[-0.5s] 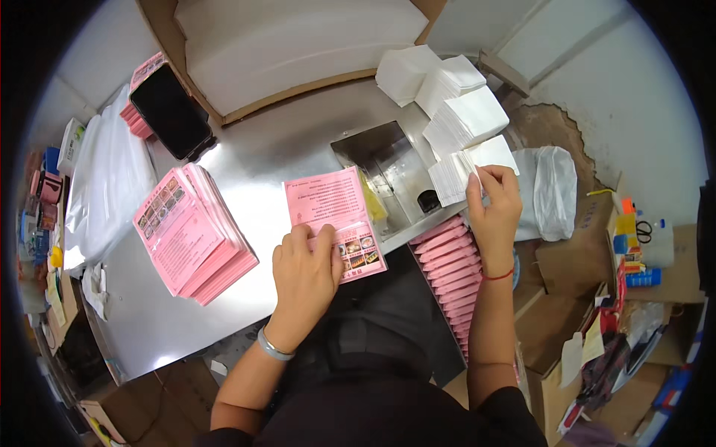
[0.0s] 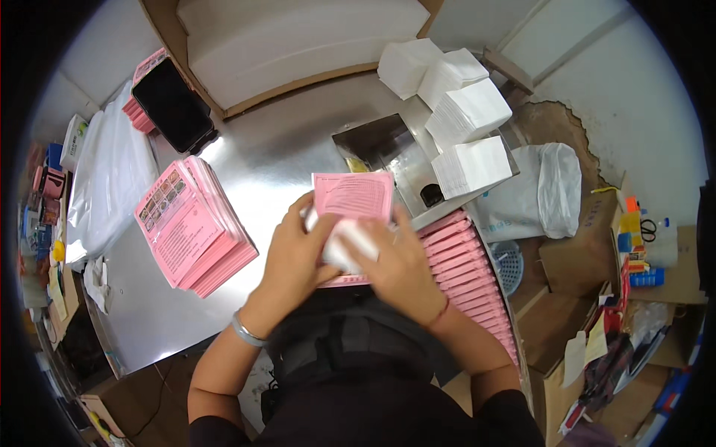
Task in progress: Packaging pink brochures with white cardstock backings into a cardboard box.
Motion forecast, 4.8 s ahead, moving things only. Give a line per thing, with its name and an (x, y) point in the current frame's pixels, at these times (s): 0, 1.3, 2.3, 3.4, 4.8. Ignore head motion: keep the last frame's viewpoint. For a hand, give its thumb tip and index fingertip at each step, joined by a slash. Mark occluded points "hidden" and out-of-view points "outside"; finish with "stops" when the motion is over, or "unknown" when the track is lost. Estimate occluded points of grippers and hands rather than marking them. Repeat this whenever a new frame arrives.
pink printed brochure: hidden hidden (349, 218) (409, 169) hidden
left hand: (328, 250)/(336, 214) (327, 257)/(325, 232) (337, 246)/(332, 224) (291, 230)/(277, 223) (344, 251)/(356, 217)
right hand: (356, 262)/(338, 246) (353, 258)/(335, 239) (462, 186)/(467, 166) (456, 179)/(459, 164) (362, 245)/(346, 225)

